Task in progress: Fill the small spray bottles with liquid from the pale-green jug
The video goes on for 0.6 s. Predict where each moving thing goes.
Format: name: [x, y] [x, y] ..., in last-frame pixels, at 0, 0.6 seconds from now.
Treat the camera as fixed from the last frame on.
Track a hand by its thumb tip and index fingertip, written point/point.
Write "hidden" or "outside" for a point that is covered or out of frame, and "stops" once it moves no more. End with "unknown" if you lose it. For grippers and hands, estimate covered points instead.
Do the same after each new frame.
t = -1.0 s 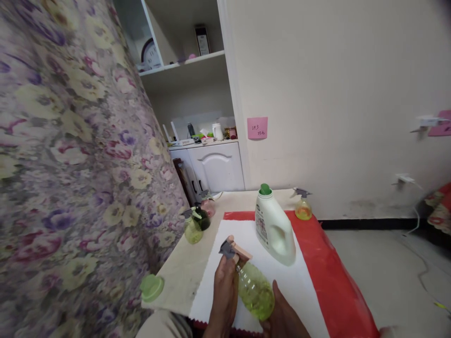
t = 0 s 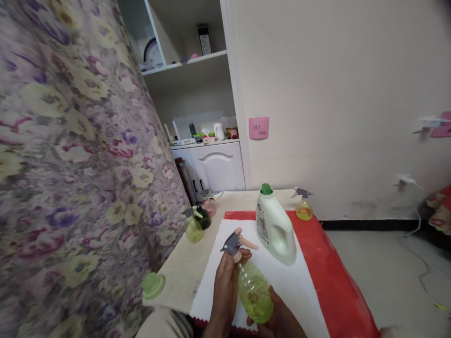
right hand: [265, 282]/[250, 312] [267, 284]/[249, 294]

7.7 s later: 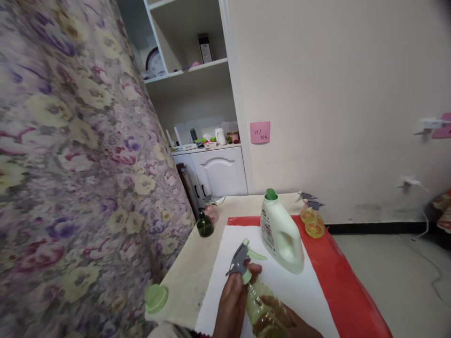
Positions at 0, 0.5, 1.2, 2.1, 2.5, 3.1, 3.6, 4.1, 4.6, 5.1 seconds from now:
ribbed yellow-green bottle: [266, 311] [270, 314] [276, 311] [283, 315] [282, 317] [275, 315] [271, 306] [267, 294] [271, 287] [270, 286]
grey spray head with pale-green trigger: [241, 258] [242, 262] [244, 261] [250, 265] [255, 265] [250, 259] [223, 246] [197, 239] [210, 263] [229, 264]
left hand: [238, 273]/[252, 264] [247, 276]/[253, 271] [254, 271]/[255, 262] [257, 276]/[260, 264] [256, 277]/[262, 262] [249, 276]/[256, 262] [232, 257]/[231, 246] [209, 252]/[206, 238] [218, 271]/[217, 259] [228, 272]/[232, 263]
right hand: outside/[258, 301] outside/[259, 296] outside/[261, 292] [281, 331]/[263, 322] outside/[261, 298] outside/[265, 299] outside/[266, 293] [284, 325]/[269, 284] [282, 299]/[273, 279] [282, 306]/[273, 279]

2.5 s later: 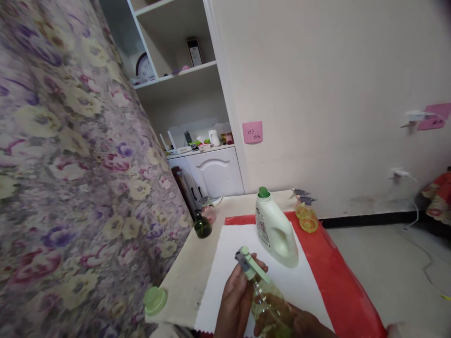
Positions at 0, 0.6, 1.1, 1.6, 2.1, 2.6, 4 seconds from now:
ribbed yellow-green bottle: [271, 308] [265, 307] [263, 299] [261, 289] [266, 282] [264, 282] [252, 278]
grey spray head with pale-green trigger: [245, 262] [241, 256] [214, 245] [188, 241] [205, 263] [226, 264] [219, 256]
left hand: [246, 273]/[253, 258] [241, 272]/[248, 259] [223, 255]/[223, 245] [201, 252]/[198, 239] [213, 270]/[212, 259] [224, 271]/[228, 262] [218, 260]/[218, 261]
right hand: [296, 337]/[254, 293] outside/[258, 293] [282, 337]/[259, 288] [277, 317]/[264, 279] [276, 293]/[268, 274] [276, 300]/[268, 274] [251, 295]/[260, 266]

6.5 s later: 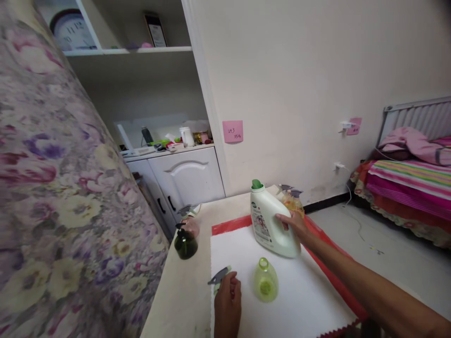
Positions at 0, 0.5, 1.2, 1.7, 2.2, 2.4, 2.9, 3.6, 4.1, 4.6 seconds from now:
pale-green detergent jug: [273, 223] [315, 227] [349, 271] [347, 269] [344, 264] [343, 263] [340, 257] stops
left hand: [239, 282]/[238, 275] [250, 287]/[248, 278] [269, 274]/[267, 255] [269, 269]/[270, 259] stops
right hand: [278, 215]/[287, 224] [323, 213]/[340, 223] [336, 262]/[340, 255] [331, 264]/[332, 256] [325, 261]/[329, 252] [325, 260]/[326, 252] [323, 258]/[324, 246] [321, 256]/[323, 246] stops

